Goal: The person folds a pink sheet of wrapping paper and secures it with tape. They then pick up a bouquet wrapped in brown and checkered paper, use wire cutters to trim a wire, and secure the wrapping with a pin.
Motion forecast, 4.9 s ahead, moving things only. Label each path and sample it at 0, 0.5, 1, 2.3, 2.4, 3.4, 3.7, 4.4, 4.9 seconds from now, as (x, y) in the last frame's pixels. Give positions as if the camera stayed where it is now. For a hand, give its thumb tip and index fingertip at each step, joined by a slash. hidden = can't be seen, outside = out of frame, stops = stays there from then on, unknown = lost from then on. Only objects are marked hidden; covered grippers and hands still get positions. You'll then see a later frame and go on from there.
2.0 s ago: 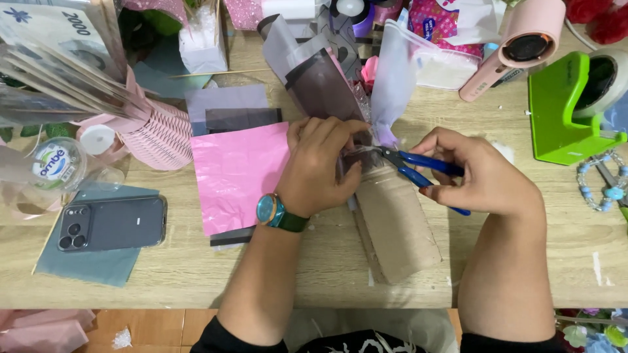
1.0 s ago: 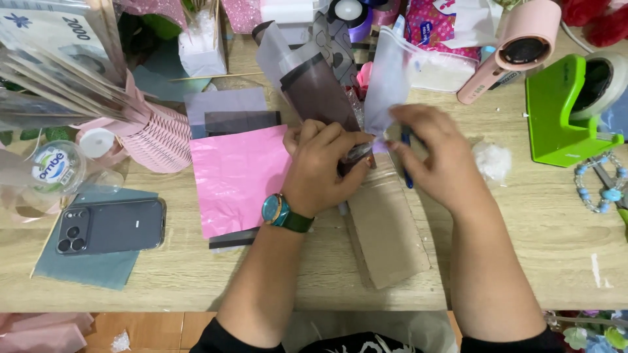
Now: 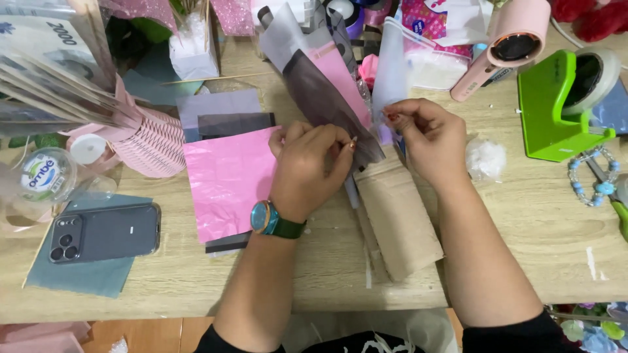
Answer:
layered paper bouquet wrap with cardboard handle: (375, 162) (374, 160) (366, 163) (363, 166) (366, 180) stops
creased translucent black-bordered sheet: (326, 106) (324, 113) (327, 111) (379, 103) (375, 105) (362, 96) (364, 97) (366, 102) (414, 86)
pink square wrapping sheet: (231, 183) (231, 183) (231, 183) (231, 183) (231, 183) (231, 183) (231, 183) (231, 183) (245, 183)
left hand: (348, 148)/(347, 146) (342, 137)/(318, 144) (338, 150)/(313, 161) (371, 153)/(349, 123) (381, 155)/(353, 127) (333, 134)/(331, 131) (343, 137)/(325, 120) (322, 136)/(321, 129) (217, 165)/(180, 165)
right hand: (393, 114)/(385, 108) (389, 115)/(403, 96) (372, 141)/(367, 132) (419, 110)/(420, 114) (412, 112)/(414, 116) (402, 119)/(412, 114) (410, 112)/(408, 117) (399, 119)/(402, 110) (425, 110)/(427, 103)

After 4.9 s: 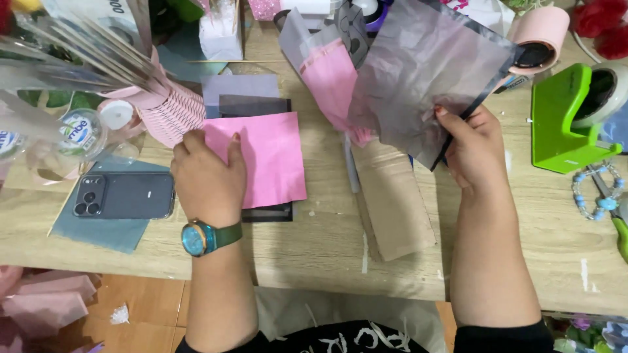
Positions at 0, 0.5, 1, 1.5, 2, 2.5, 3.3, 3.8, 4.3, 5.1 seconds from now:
layered paper bouquet wrap with cardboard handle: (373, 152) (373, 152) (373, 152) (373, 152) (373, 152) (373, 152) (373, 152) (373, 152) (373, 152) (381, 112)
creased translucent black-bordered sheet: (430, 80) (421, 87) (403, 93) (392, 99) (336, 164) (268, 159) (275, 209) (275, 209) (275, 209) hidden
pink square wrapping sheet: (260, 160) (293, 169) (305, 179) (299, 179) (215, 178) (226, 169) (279, 156) (287, 166) (282, 154) (275, 152)
flat translucent black-bordered sheet: (253, 106) (253, 106) (253, 106) (257, 138) (217, 187) (239, 183) (261, 214) (277, 108) (280, 105) (287, 101)
left hand: (235, 141)/(202, 137) (277, 175)/(243, 165) (279, 180)/(264, 160) (282, 171)/(268, 148) (205, 153)/(206, 117) (215, 153)/(214, 118) (267, 140)/(222, 116) (268, 144)/(234, 117) (264, 136)/(236, 126) (379, 124)/(367, 90)
right hand: (439, 108)/(441, 102) (434, 114)/(434, 104) (427, 116)/(426, 108) (420, 120)/(417, 111) (386, 144)/(387, 137) (334, 172)/(301, 167) (336, 163)/(330, 153) (314, 227)/(318, 162) (325, 194)/(326, 144) (390, 115)/(389, 115)

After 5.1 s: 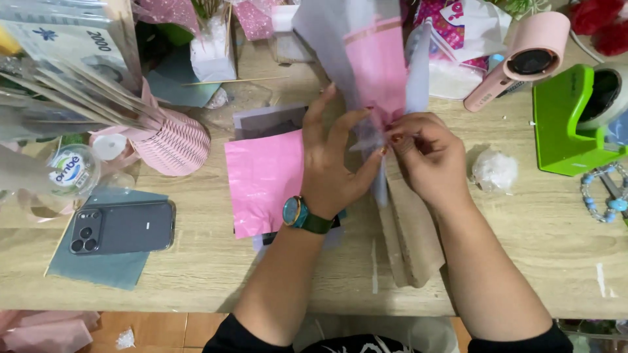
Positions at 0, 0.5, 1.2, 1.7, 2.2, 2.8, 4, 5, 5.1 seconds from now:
layered paper bouquet wrap with cardboard handle: (383, 137) (399, 164) (399, 163) (396, 163) (408, 162) (400, 160) (388, 151) (377, 159) (378, 159)
strip of clear tape: (371, 140) (371, 146) (357, 159) (381, 139) (410, 131) (390, 149) (343, 134) (402, 125) (403, 127)
left hand: (380, 145)/(365, 112) (399, 161)/(385, 110) (399, 167)/(405, 113) (402, 152)/(395, 139) (404, 160)/(407, 128) (391, 144)/(385, 138) (355, 131)/(346, 127) (383, 152)/(400, 122) (386, 154)/(400, 123)
right hand: (390, 133)/(389, 132) (395, 140)/(396, 139) (395, 156)/(384, 161) (411, 142)/(441, 92) (418, 138)/(435, 113) (402, 152)/(414, 118) (416, 144)/(425, 98) (406, 154)/(406, 109) (393, 150)/(406, 111)

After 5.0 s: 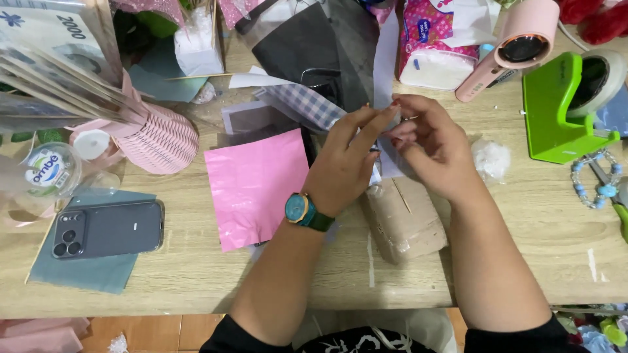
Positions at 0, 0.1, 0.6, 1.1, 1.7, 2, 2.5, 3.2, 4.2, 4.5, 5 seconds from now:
layered paper bouquet wrap with cardboard handle: (373, 142) (373, 143) (376, 143) (377, 144) (375, 143) (375, 143) (382, 145) (391, 145) (383, 145) (384, 146) (379, 149)
strip of clear tape: (394, 116) (396, 117) (404, 102) (384, 120) (378, 129) (407, 120) (469, 101) hidden hidden hidden hidden
left hand: (376, 143)/(393, 111) (379, 145)/(393, 112) (380, 150)/(363, 113) (368, 142)/(367, 118) (374, 149)/(365, 124) (375, 150)/(366, 123) (375, 148)/(370, 127) (380, 150)/(382, 132) (369, 155)/(355, 132) (370, 134)/(352, 114) (361, 131)/(355, 110)
right hand: (399, 145)/(399, 99) (386, 141)/(398, 101) (407, 111)/(398, 114) (387, 131)/(387, 114) (381, 131)/(382, 128) (382, 130)/(379, 132) (473, 97)/(475, 85) (492, 140)/(491, 143) (526, 143)/(503, 136) (499, 121)/(482, 108) (385, 147)/(376, 128)

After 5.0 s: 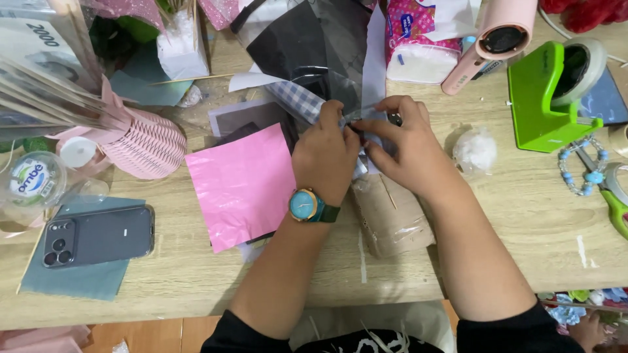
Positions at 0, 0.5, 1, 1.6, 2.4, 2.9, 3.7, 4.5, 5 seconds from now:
left hand: (347, 128)/(339, 108) (328, 124)/(338, 81) (335, 117)/(331, 95) (332, 118)/(327, 105) (328, 117)/(330, 127) (331, 112)/(336, 95) (346, 104)/(327, 97) (350, 117)/(352, 95) (348, 112)/(345, 100)

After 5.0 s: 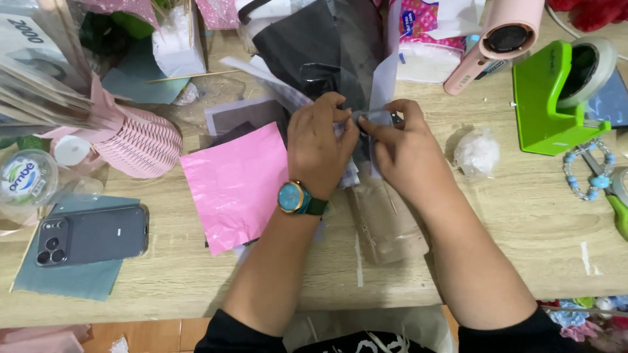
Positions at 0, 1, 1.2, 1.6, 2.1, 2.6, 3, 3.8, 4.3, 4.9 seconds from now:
layered paper bouquet wrap with cardboard handle: (361, 147) (362, 145) (364, 144) (360, 141) (363, 144) (362, 144) (371, 134) (370, 147) (369, 155) (369, 155)
left hand: (345, 112)/(342, 100) (351, 137)/(350, 106) (349, 135)/(346, 103) (353, 135)/(345, 103) (357, 137)/(350, 119) (336, 127)/(329, 129) (321, 116)/(323, 116) (369, 137)/(363, 114) (397, 146)/(373, 97) (376, 137)/(365, 119)
right hand: (381, 141)/(362, 124) (361, 130)/(352, 126) (358, 139)/(345, 136) (346, 157)/(345, 158) (368, 130)/(373, 109) (353, 134)/(393, 89) (353, 143)/(400, 75) (386, 119)/(407, 84) (384, 113)/(385, 102) (380, 117)/(380, 112)

